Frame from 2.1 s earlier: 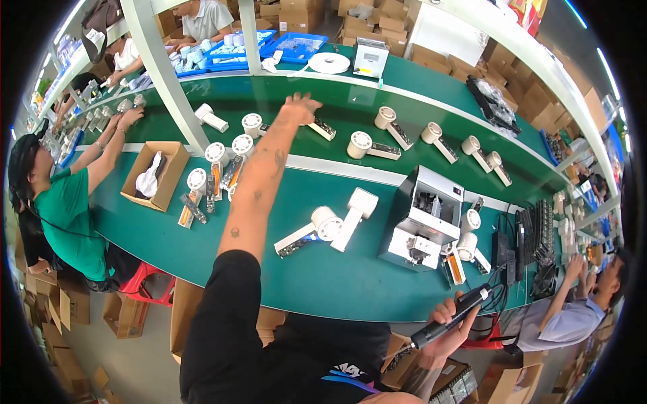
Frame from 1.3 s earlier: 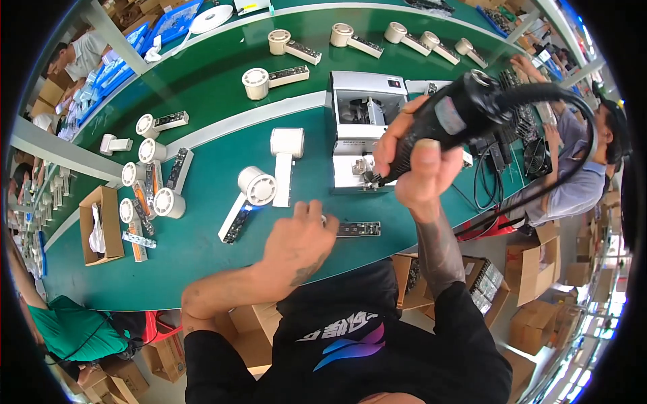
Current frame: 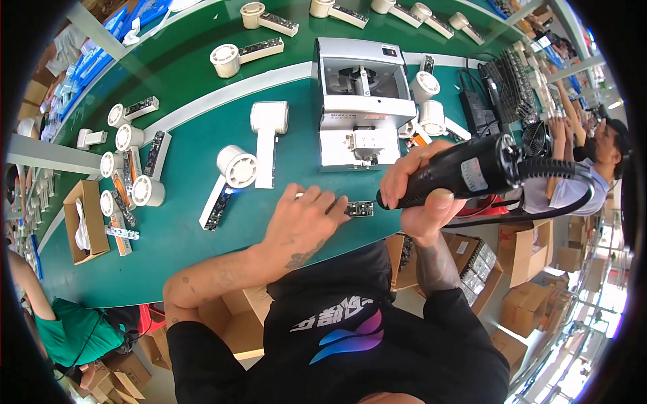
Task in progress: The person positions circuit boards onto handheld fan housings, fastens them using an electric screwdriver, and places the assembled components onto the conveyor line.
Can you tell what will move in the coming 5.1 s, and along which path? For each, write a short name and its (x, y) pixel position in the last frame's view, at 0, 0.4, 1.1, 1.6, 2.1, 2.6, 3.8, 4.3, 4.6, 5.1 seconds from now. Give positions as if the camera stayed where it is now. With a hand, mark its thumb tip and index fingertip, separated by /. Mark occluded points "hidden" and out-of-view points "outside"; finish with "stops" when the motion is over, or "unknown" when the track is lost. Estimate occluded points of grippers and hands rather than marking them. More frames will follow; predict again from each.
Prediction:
black electric screwdriver: (450, 174) (467, 179) (452, 152) (449, 186) (473, 97) (408, 130) (392, 143) (454, 90) (443, 144) (397, 184)
white handheld fan housing with circuit board: (344, 209) (339, 207) (337, 202) (337, 202) (348, 201) (328, 205) (323, 206) (337, 204) (334, 204) (324, 208)
left hand: (341, 220)/(340, 202) (333, 220)/(335, 200) (323, 215)/(330, 195) (328, 217)/(331, 195) (338, 218)/(342, 191) (311, 229)/(306, 185) stops
right hand: (443, 199)/(421, 146) (489, 210)/(441, 140) (454, 172)/(420, 117) (442, 214)/(424, 149) (476, 125)/(422, 63) (397, 162)/(361, 101) (340, 188)/(342, 134) (442, 115)/(421, 60) (433, 170)/(398, 106) (364, 225)/(354, 149)

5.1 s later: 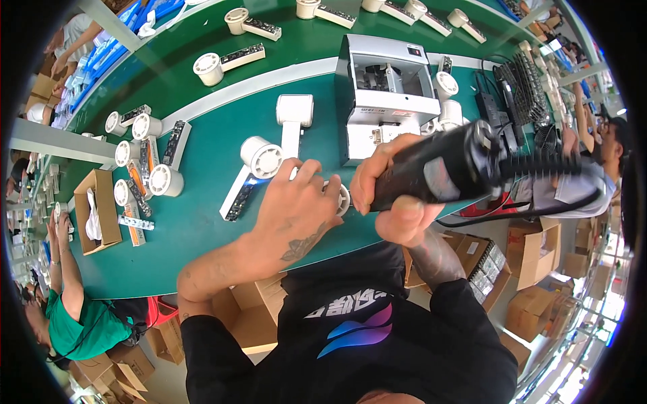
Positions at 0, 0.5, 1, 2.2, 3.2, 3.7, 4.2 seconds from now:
black electric screwdriver: (430, 172) (474, 195) (462, 197) (496, 133) (365, 192) (357, 199) (359, 193)
white handheld fan housing with circuit board: (346, 200) (334, 207) (168, 73) (180, 73) stops
white handheld fan housing with circuit board: (252, 24) (252, 24) (252, 24) (362, 205) hidden hidden (338, 211)
left hand: (334, 221)/(332, 180) (312, 208)/(315, 178) (172, 74)/(156, 70) (330, 225)/(339, 191) (340, 212)/(340, 198) (345, 212)/(339, 193) (340, 210)/(336, 192)
right hand: (403, 207)/(387, 138) (505, 221)/(465, 160) (491, 192)/(461, 172) (444, 175)/(450, 122) (382, 208)/(380, 183) (377, 212)/(377, 189) (374, 211)/(377, 187)

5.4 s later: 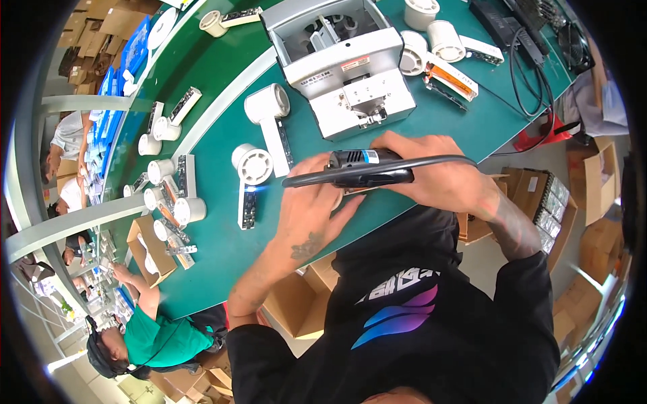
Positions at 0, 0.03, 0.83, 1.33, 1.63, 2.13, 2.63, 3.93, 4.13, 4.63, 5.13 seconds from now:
black electric screwdriver: (369, 168) (370, 169) (373, 187) (369, 190) (410, 166) (484, 141) outside (441, 93) (468, 4) (457, 96) (468, 144)
white handheld fan housing with circuit board: (346, 193) (345, 193) (323, 185) (333, 183) (367, 186) (363, 187) (355, 176) stops
left hand: (356, 204)/(352, 177) (354, 203)/(350, 178) (358, 209)/(349, 198) (345, 206)/(351, 178) (356, 199)/(359, 180) (352, 199)/(379, 183) (345, 198)/(362, 172) stops
right hand: (388, 183)/(382, 154) (388, 183)/(383, 155) (402, 188)/(388, 166) (396, 193)/(387, 167) (402, 201)/(414, 160) (483, 146)/(466, 118) (293, 18)/outside (409, 125)/(399, 79) (399, 4)/outside (421, 114)/(400, 66) (408, 172)/(405, 112)

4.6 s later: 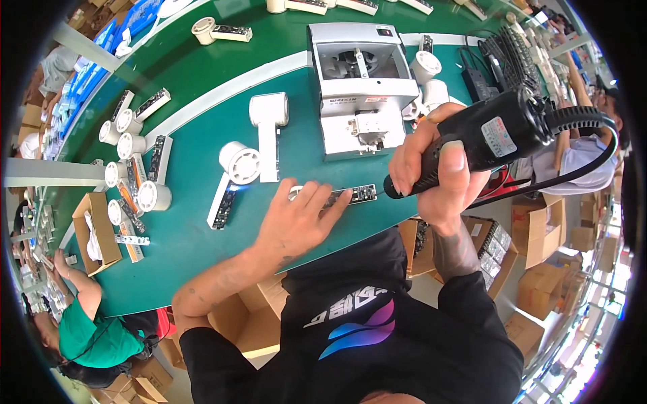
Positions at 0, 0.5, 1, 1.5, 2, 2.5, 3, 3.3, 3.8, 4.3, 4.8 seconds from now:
black electric screwdriver: (470, 143) (464, 176) (510, 165) (449, 107) (403, 109) (418, 122) (397, 109) (478, 142) (445, 90) (413, 146) (417, 158)
left hand: (321, 214)/(345, 193) (323, 214)/(344, 193) (330, 212)/(352, 189) (320, 225)/(315, 175) (318, 222)/(314, 175) (318, 224)/(314, 176) (317, 222)/(318, 177) stops
right hand: (453, 149)/(429, 113) (422, 189)/(419, 146) (537, 173)/(464, 139) (393, 119)/(376, 85) (345, 137)/(345, 100) (354, 153)/(353, 108) (329, 152)/(333, 123) (430, 174)/(396, 110) (408, 93)/(392, 67) (360, 173)/(355, 123) (361, 184)/(360, 128)

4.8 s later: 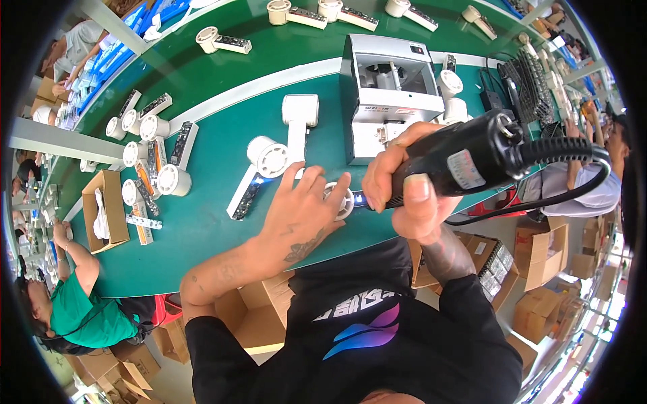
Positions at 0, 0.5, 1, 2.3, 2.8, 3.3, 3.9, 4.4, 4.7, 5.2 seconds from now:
black electric screwdriver: (450, 162) (444, 168) (527, 217) (531, 169) (498, 183) (498, 238) (467, 202) (475, 202) (461, 198) (450, 182)
white handheld fan housing with circuit board: (354, 200) (354, 199) (276, 130) (212, 81) stops
white handheld fan housing with circuit board: (222, 42) (222, 42) (222, 42) (355, 221) (361, 218) (358, 215) (340, 213) (343, 208) (339, 211) (331, 214)
left hand: (339, 223)/(346, 178) (340, 215)/(345, 177) (252, 150)/(249, 113) (331, 235)/(335, 207) (350, 230)/(353, 204) (341, 225)/(345, 214) (337, 219)/(342, 207) (336, 216)/(338, 204) (338, 217)/(340, 204) (338, 211)/(335, 199)
right hand: (403, 179)/(400, 131) (381, 193)/(392, 154) (566, 230)/(544, 184) (565, 199)/(508, 116) (473, 197)/(467, 156) (508, 252)/(495, 210) (463, 210)/(450, 180) (475, 202)/(462, 177) (456, 190)/(447, 171) (448, 173)/(439, 159)

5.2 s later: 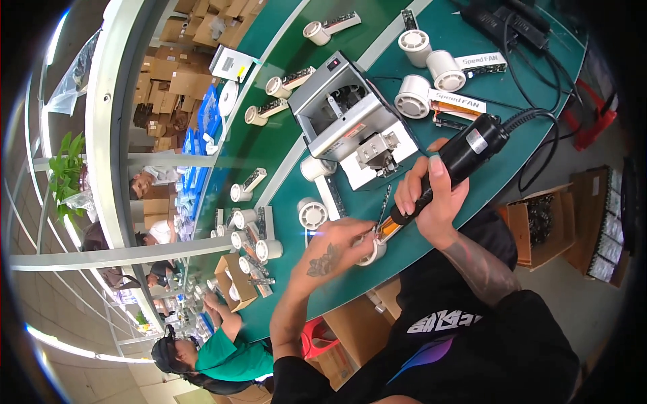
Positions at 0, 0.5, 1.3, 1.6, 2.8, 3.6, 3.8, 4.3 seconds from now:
right hand: (436, 160)/(427, 146) (428, 158)/(419, 149) (436, 157)/(427, 146) (439, 160)/(427, 145) (439, 156)/(430, 148) (441, 152)/(429, 143) (440, 155)/(430, 147) (454, 147)/(437, 135)

